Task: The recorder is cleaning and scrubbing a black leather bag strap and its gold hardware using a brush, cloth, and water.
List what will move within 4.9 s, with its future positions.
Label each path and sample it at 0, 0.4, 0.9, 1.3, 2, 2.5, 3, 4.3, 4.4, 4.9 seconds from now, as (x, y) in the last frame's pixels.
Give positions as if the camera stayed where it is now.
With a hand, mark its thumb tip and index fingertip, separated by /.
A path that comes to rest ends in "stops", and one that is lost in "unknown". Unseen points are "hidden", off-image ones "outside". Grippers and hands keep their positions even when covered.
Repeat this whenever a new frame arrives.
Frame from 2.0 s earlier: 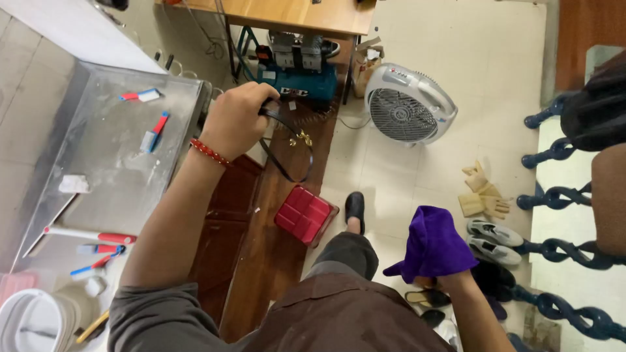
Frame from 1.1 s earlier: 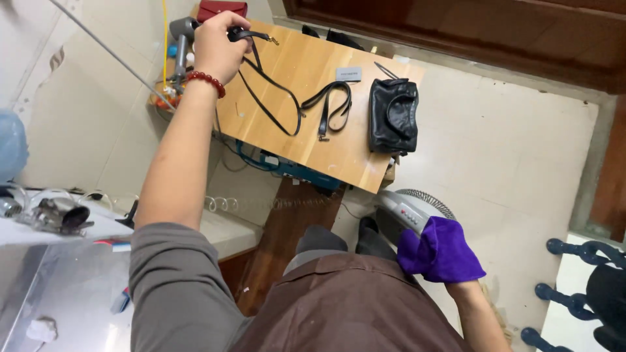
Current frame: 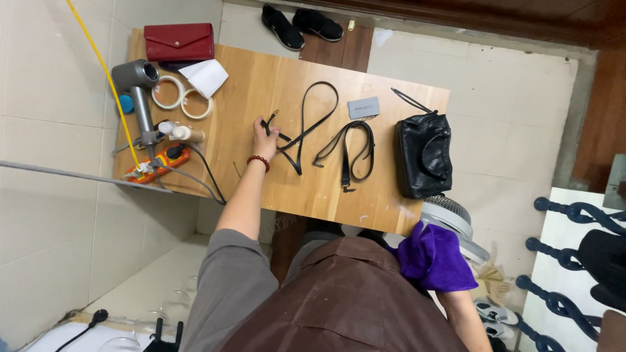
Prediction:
thin black leather strap with gold clasps: (301, 134) (305, 131) (281, 152) (281, 152) hidden hidden hidden hidden hidden hidden
purple cloth: (433, 257) (430, 247) (370, 287) (278, 347) outside outside outside hidden hidden outside
left hand: (274, 130)/(261, 115) (296, 122)/(279, 105) (294, 254)/(293, 237) outside outside outside outside unknown
right hand: (409, 249)/(416, 256) (407, 252)/(412, 237) (339, 302)/(339, 285) (278, 338)/(259, 327) outside outside outside unknown

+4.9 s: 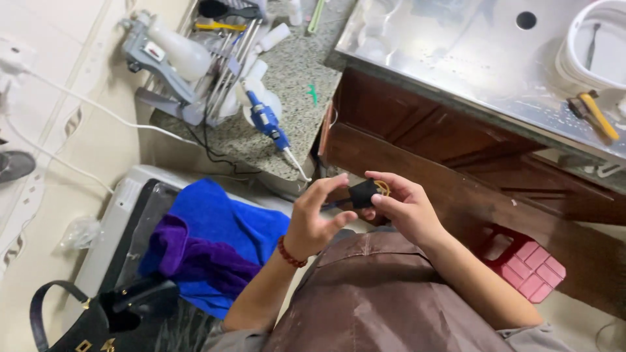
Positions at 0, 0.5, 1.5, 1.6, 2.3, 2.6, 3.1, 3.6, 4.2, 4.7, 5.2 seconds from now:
black leather key pouch with cord and gold ring: (364, 194) (561, 164) (561, 114) (548, 108) (587, 81) outside (607, 76) (575, 83) (547, 79) (553, 79) (562, 79)
wooden double-sided scrub brush: (593, 114) (593, 114) (593, 114) (593, 114) outside (625, 152) outside outside outside outside outside
left hand: (351, 210)/(340, 177) (503, 187)/(502, 166) (508, 160)/(519, 122) (492, 150)/(507, 117) (521, 116)/(521, 104) (550, 100)/(542, 94) (532, 98)/(536, 100) (517, 111)/(511, 103) (489, 93)/(495, 93) (491, 95)/(495, 89) (492, 91)/(518, 95)
right hand: (375, 198)/(367, 177) (521, 177)/(515, 177) (520, 153)/(511, 144) (503, 146)/(497, 138) outside outside outside outside outside outside outside

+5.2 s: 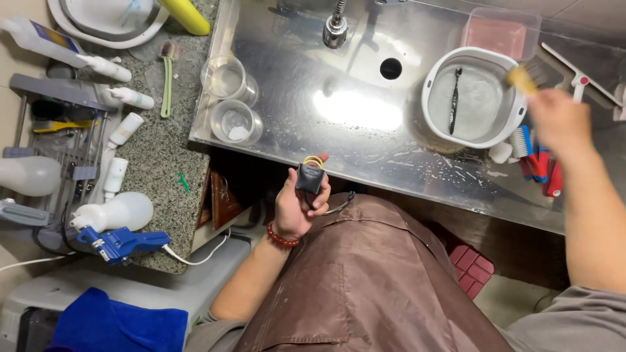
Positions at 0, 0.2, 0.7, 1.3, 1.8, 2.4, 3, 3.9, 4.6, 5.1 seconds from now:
black leather key pouch with cord and gold ring: (310, 177) (315, 174) (309, 180) (320, 180) (335, 192) (355, 184) (366, 195) (368, 181) (357, 162) (361, 172)
wooden double-sided scrub brush: (523, 83) (504, 100) (493, 112) (514, 113) (498, 114) (512, 109) (408, 153) (473, 145) (446, 150) (431, 168)
left hand: (288, 167)/(325, 157) (294, 167)/(330, 160) (290, 171)/(322, 164) (308, 168)/(337, 157) (318, 177)/(353, 165) (339, 173)/(378, 162) (366, 179)/(371, 199) (359, 165)/(391, 179) (342, 142)/(381, 154) (348, 155)/(386, 157)
right hand: (544, 105)/(546, 107) (506, 113)/(518, 111) (498, 115)/(510, 121) (499, 127)/(510, 133) (501, 136)/(512, 135) (504, 136)/(503, 143) (371, 188)/(377, 179) (454, 171)/(438, 170) (433, 178)/(418, 174) (417, 191)/(410, 176)

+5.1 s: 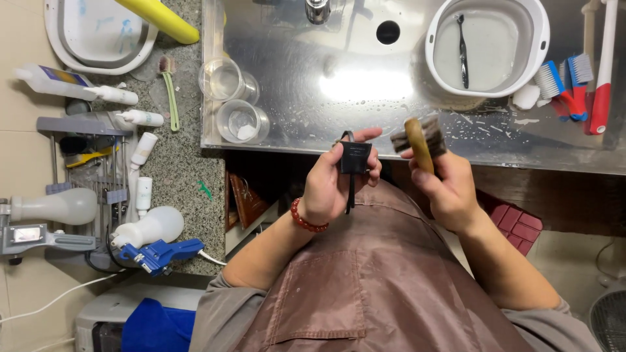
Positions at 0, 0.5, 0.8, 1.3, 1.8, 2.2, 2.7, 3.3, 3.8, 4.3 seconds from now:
black leather key pouch with cord and gold ring: (354, 157) (349, 151) (351, 151) (352, 149) (350, 150) (347, 150) (345, 149) (343, 152) (341, 148) (345, 141)
wooden double-sided scrub brush: (419, 143) (384, 159) (383, 149) (375, 146) (376, 143) (381, 158) (378, 156) (365, 146) (362, 151) (358, 155)
left hand: (337, 142)/(379, 138) (331, 138)/(365, 117) (324, 134)/(372, 120) (310, 134)/(383, 123) (323, 128)/(379, 122) (327, 129)/(371, 118) (328, 128)/(368, 117) (334, 134)/(370, 122) (330, 129)/(368, 118) (334, 127)/(372, 118)
right hand: (418, 168)/(409, 153) (383, 182)/(392, 170) (389, 166)/(395, 155) (390, 164)/(398, 159) (390, 166)/(394, 152) (382, 183)/(388, 167) (375, 179)/(382, 171) (379, 164)/(388, 159) (381, 163)/(397, 165) (377, 163)/(392, 162)

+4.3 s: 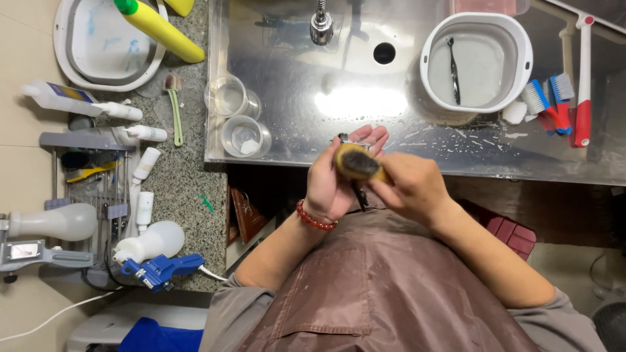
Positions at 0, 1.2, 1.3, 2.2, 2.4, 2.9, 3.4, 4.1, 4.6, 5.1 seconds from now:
black leather key pouch with cord and gold ring: (347, 152) (348, 161) (352, 157) (352, 171) (349, 171) (351, 160) (347, 158) (347, 155) (345, 154) (340, 145)
wooden double-sided scrub brush: (360, 164) (376, 155) (368, 181) (378, 165) (379, 165) (377, 149) (374, 154) (372, 171) (374, 173) (389, 139)
left hand: (336, 138)/(372, 129) (338, 144)/(367, 131) (335, 142)/(367, 128) (349, 150)/(360, 154) (339, 150)/(359, 147) (336, 146)/(361, 136) (332, 141)/(357, 136) (333, 139)/(356, 136) (330, 133)/(348, 134) (321, 122)/(349, 118)
right hand: (379, 171)/(392, 170) (389, 173)/(401, 172) (377, 192)/(387, 184) (382, 188)/(387, 176) (383, 189)/(391, 181) (380, 173)/(393, 171) (379, 175)/(388, 173) (377, 191)/(387, 180) (381, 193)/(387, 180) (364, 165)/(372, 148)

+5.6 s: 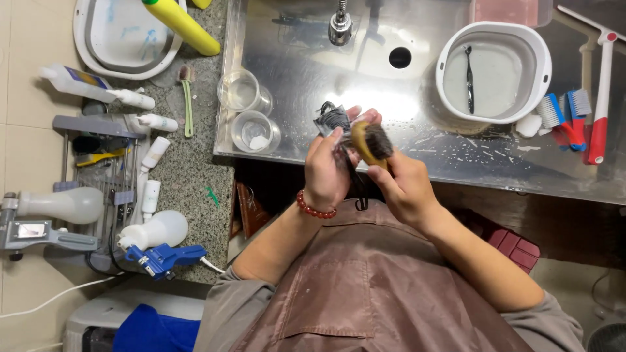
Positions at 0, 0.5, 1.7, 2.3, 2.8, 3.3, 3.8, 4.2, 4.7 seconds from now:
black leather key pouch with cord and gold ring: (333, 121) (316, 105) (318, 104) (319, 102) (317, 107) (306, 105) (322, 119) (332, 116) (338, 109)
wooden double-sided scrub brush: (372, 145) (358, 161) (367, 161) (397, 126) (372, 120) (352, 152) (360, 166) (356, 142) (358, 154)
left hand: (333, 127)/(354, 107) (315, 106)/(342, 103) (308, 79)/(339, 62) (306, 79)/(338, 72) (322, 101)/(357, 78) (308, 91)/(349, 81) (308, 80)/(343, 71) (318, 79)/(352, 78) (325, 75)/(352, 74)
right hand: (372, 165)/(371, 152) (356, 175)/(367, 166) (365, 178)/(366, 164) (375, 159)/(373, 144) (378, 147)/(371, 152) (351, 178)/(349, 153) (358, 186)/(354, 164) (358, 167)/(361, 156) (356, 187)/(357, 167)

